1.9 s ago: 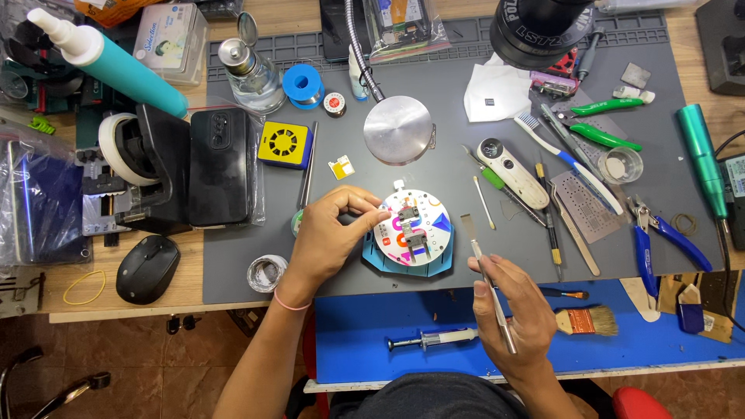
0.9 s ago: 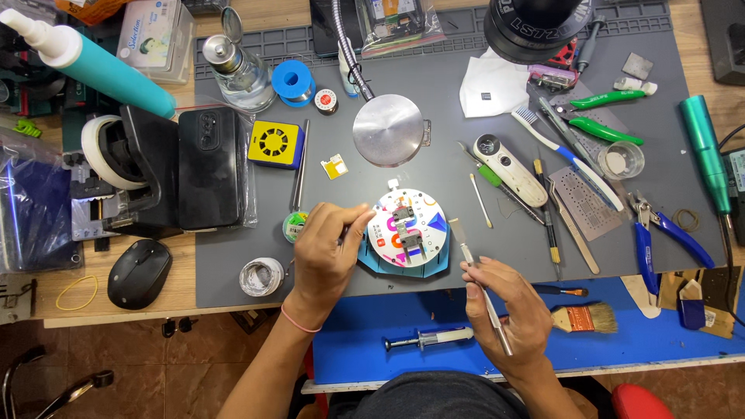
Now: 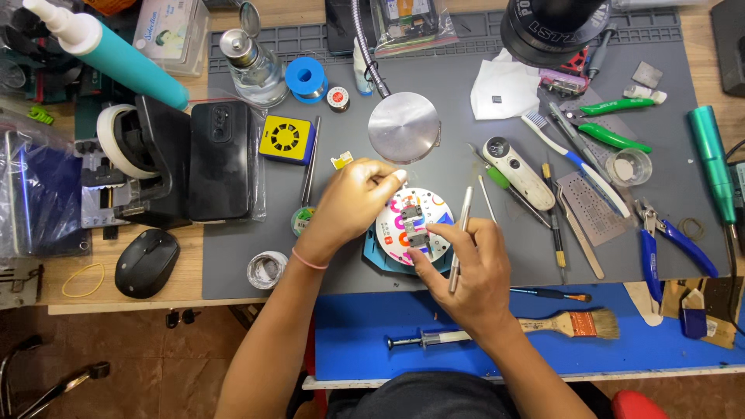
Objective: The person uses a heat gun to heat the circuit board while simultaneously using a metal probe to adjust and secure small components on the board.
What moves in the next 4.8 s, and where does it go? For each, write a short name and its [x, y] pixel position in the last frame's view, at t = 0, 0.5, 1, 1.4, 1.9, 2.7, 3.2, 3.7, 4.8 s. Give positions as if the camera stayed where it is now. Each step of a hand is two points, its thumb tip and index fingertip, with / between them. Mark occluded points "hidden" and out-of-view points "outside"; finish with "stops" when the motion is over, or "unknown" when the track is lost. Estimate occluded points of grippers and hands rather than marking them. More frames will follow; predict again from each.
slim silver metal probe with blade tip: [461, 233] [450, 230] [451, 230] [468, 235] [468, 220] [466, 219] [484, 225] [446, 314] [394, 321]
left hand: [402, 178]/[403, 178] [398, 177]/[394, 188] [399, 177]/[395, 189] [407, 180]/[402, 189] [404, 179]/[399, 187] [399, 182]/[399, 190] [402, 175]/[390, 167] [426, 299]/[444, 288] [405, 305]/[410, 293]
right hand: [415, 251]/[433, 225] [406, 252]/[420, 228] [408, 253]/[417, 228] [425, 255]/[437, 227] [406, 264]/[441, 213] [406, 264]/[441, 215] [418, 268]/[462, 210] [443, 326]/[448, 305] [404, 276]/[445, 205]

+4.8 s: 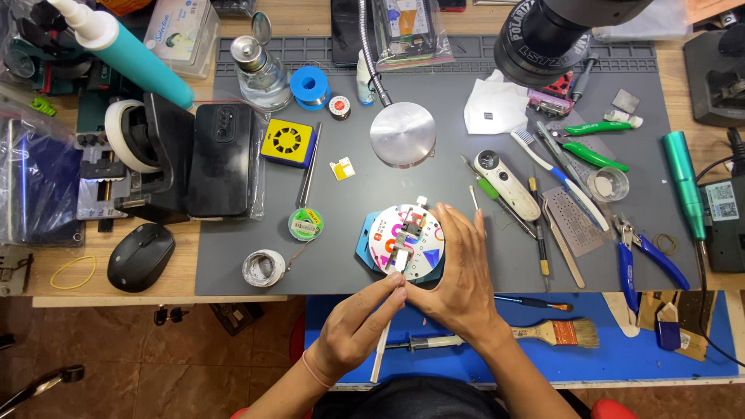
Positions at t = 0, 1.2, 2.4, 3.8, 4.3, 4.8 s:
round white patterned board holder on blue base: [406, 242] [408, 235] [406, 236] [407, 227] stops
slim silver metal probe with blade tip: [387, 319] [351, 322] [320, 196] [389, 168] [397, 173] [399, 174]
left hand: [397, 304]/[402, 291] [372, 305]/[382, 279] [320, 198]/[312, 165] [392, 164]/[393, 138] [397, 161]/[399, 154] [397, 165]/[399, 157]
right hand: [397, 277]/[438, 209] [395, 279]/[434, 197] [403, 283]/[433, 193] [424, 263]/[445, 184] stops

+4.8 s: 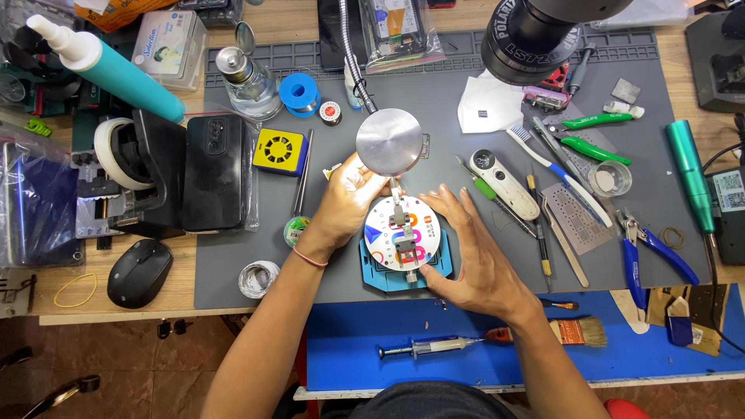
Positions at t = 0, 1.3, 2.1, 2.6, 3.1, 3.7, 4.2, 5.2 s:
slim silver metal probe with blade tip: [392, 180] [386, 184] [393, 180] [394, 179] [393, 180] [392, 181] [389, 182] [379, 231]
black heat gun with teal bands: hidden hidden [591, 266] [582, 256] [581, 253] [578, 252] [601, 255] [662, 297]
left hand: [390, 171]/[392, 163] [381, 168]/[383, 146] [386, 162]/[393, 145] [386, 162]/[391, 147] [387, 162]/[390, 146] [386, 164]/[387, 144] [380, 163]/[386, 151] [406, 304]/[401, 192]

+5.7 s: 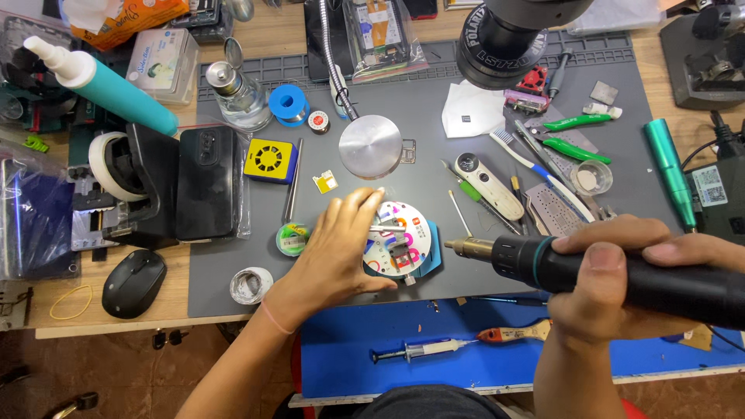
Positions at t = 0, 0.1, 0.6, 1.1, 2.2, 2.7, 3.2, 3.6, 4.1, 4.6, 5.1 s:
slim silver metal probe with blade tip: [363, 229] [352, 233] [309, 207] [361, 176] [372, 183] stops
black heat gun with teal bands: [611, 276] [603, 266] [543, 237] [557, 246] [558, 247] [557, 247] [550, 246] [549, 246] [551, 248] [540, 241] [544, 240]
left hand: [395, 290]/[382, 196] [389, 290]/[377, 215] [311, 197]/[319, 188] [354, 165]/[359, 143] [368, 175]/[380, 167] [367, 178]/[381, 166] [366, 177]/[380, 173] [367, 175]/[381, 160] [366, 175]/[378, 152] stops
right hand: [610, 240]/[664, 257] [586, 231]/[645, 243] [498, 206]/[546, 211] [511, 212]/[562, 216] [508, 217]/[559, 220] [508, 214]/[559, 220] [503, 215]/[553, 218] [504, 214]/[553, 218] [504, 215]/[554, 221] [495, 211]/[543, 215] [499, 211]/[546, 214]

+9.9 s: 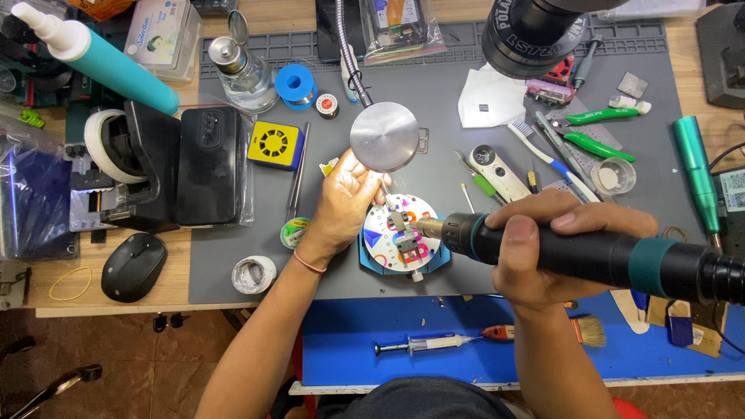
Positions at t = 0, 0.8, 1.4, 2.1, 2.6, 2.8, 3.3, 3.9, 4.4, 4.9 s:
black heat gun with teal bands: [575, 251] [579, 255] [579, 255] [567, 251] [566, 251] [566, 251] [569, 250] [568, 250] [594, 258] [592, 253]
left hand: [379, 173]/[384, 150] [379, 171]/[382, 158] [381, 174]/[386, 162] [383, 176]/[386, 163] [385, 176]/[387, 169] [386, 174]/[388, 172] [383, 174]/[387, 169] [387, 176]/[390, 164] [365, 167]/[370, 158] [386, 166]/[396, 176]
right hand: [522, 216]/[577, 224] [528, 220]/[582, 229] [527, 220]/[581, 230] [516, 220]/[569, 224] [517, 219]/[568, 225] [518, 219]/[568, 224] [520, 218]/[572, 222] [519, 218]/[570, 223] [542, 222]/[594, 232] [543, 218]/[593, 225]

